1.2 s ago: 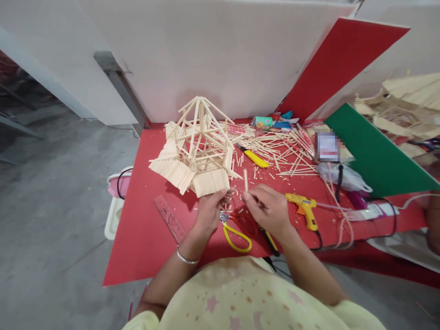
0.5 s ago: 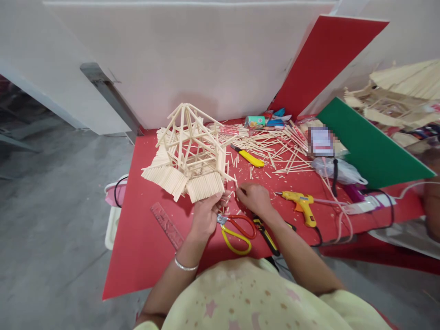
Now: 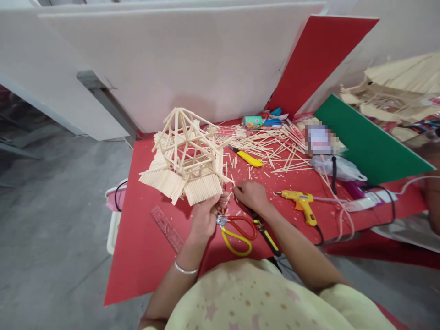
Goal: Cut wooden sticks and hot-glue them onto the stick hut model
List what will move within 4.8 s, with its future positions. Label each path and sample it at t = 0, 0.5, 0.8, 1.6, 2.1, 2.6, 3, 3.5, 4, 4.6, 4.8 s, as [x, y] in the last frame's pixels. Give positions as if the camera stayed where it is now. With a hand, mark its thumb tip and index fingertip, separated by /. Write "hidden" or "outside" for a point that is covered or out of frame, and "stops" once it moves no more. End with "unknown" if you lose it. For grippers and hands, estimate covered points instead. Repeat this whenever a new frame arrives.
short wooden stick: [233, 182] [233, 181] [245, 189] hidden hidden hidden hidden hidden hidden hidden hidden
short wooden stick: hidden hidden hidden hidden hidden [268, 175] [263, 187] [220, 236] [202, 221] [195, 218] hidden
left hand: [220, 195]/[223, 195] [221, 195]/[224, 194] [236, 202]/[235, 198] [235, 218]/[232, 217] [231, 221]/[229, 223] [228, 212]/[229, 214] [228, 216]/[228, 215] [217, 233]/[217, 240] [205, 222]/[205, 224] [206, 224]/[206, 228] [206, 223]/[207, 223]
right hand: [236, 187]/[239, 191] [237, 187]/[240, 192] [247, 201]/[244, 207] [253, 228]/[248, 227] [252, 214]/[249, 213] [267, 177]/[272, 175] [263, 192]/[261, 192] [225, 244]/[219, 243] [227, 210]/[222, 208] [224, 210]/[225, 209] [233, 199]/[233, 198]

